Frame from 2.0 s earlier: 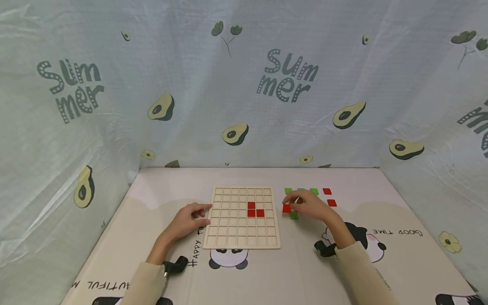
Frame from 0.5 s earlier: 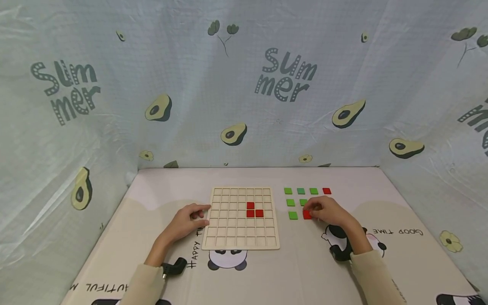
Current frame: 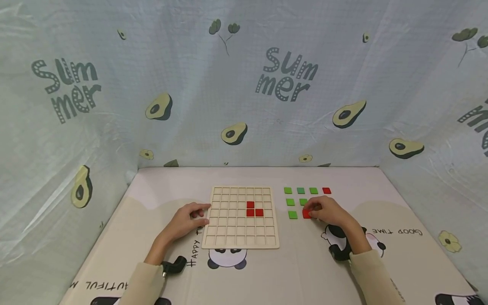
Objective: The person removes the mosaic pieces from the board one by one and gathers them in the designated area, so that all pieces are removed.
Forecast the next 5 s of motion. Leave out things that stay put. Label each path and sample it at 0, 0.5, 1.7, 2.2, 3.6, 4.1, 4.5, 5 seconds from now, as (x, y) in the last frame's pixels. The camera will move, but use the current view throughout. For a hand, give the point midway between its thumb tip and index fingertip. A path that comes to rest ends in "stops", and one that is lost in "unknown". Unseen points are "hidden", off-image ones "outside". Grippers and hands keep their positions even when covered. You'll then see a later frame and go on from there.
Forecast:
right hand: (304, 212) (303, 214) (303, 215) (302, 214) (267, 199) (249, 199) (245, 202) (245, 205)

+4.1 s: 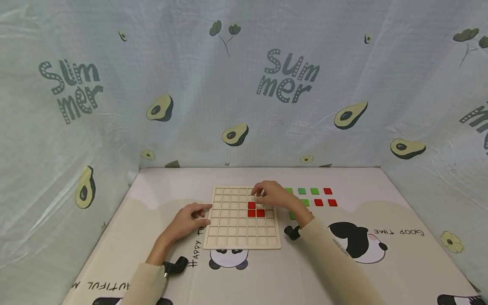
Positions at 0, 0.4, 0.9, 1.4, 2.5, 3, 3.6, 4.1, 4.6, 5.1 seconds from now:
red square mosaic tile: (252, 205) (252, 205) (251, 205) (251, 205) (252, 204) (259, 200) (282, 203) (305, 204) (320, 208) (324, 213)
right hand: (251, 199) (247, 203) (246, 205) (246, 205) (249, 201) (255, 197) (280, 200) (303, 202) (318, 205) (321, 209)

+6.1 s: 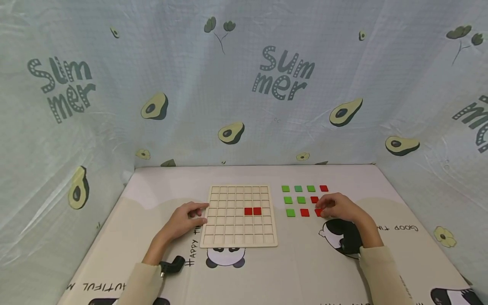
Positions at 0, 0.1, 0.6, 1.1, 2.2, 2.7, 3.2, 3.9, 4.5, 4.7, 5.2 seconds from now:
right hand: (315, 211) (315, 212) (315, 213) (315, 213) (314, 210) (306, 202) (277, 200) (252, 208) (251, 212) stops

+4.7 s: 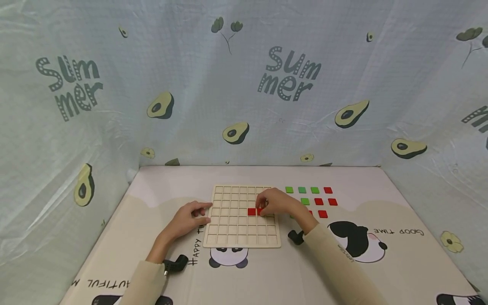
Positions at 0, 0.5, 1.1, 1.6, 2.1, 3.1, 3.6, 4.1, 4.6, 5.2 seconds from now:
red square mosaic tile: (261, 212) (261, 212) (261, 211) (261, 211) (267, 208) (314, 205) (333, 208) (337, 212) stops
right hand: (255, 213) (257, 213) (258, 208) (258, 207) (264, 204) (312, 202) (328, 205) (333, 208) (332, 212) (332, 213)

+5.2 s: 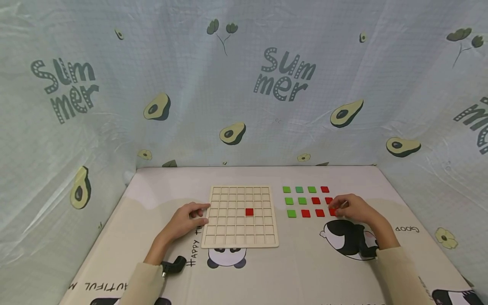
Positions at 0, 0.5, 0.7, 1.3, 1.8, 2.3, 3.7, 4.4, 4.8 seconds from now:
right hand: (329, 211) (329, 212) (329, 213) (328, 212) (317, 206) (288, 202) (247, 212) stops

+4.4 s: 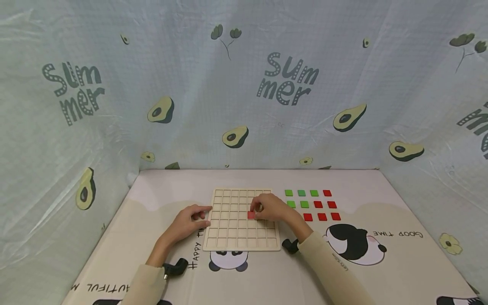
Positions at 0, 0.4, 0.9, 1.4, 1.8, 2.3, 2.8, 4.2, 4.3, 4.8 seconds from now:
red square mosaic tile: (251, 215) (251, 215) (251, 215) (253, 214) (260, 213) (270, 210) (283, 214) (296, 231) stops
right hand: (250, 214) (248, 213) (249, 211) (250, 210) (257, 209) (267, 207) (281, 211) (294, 231) stops

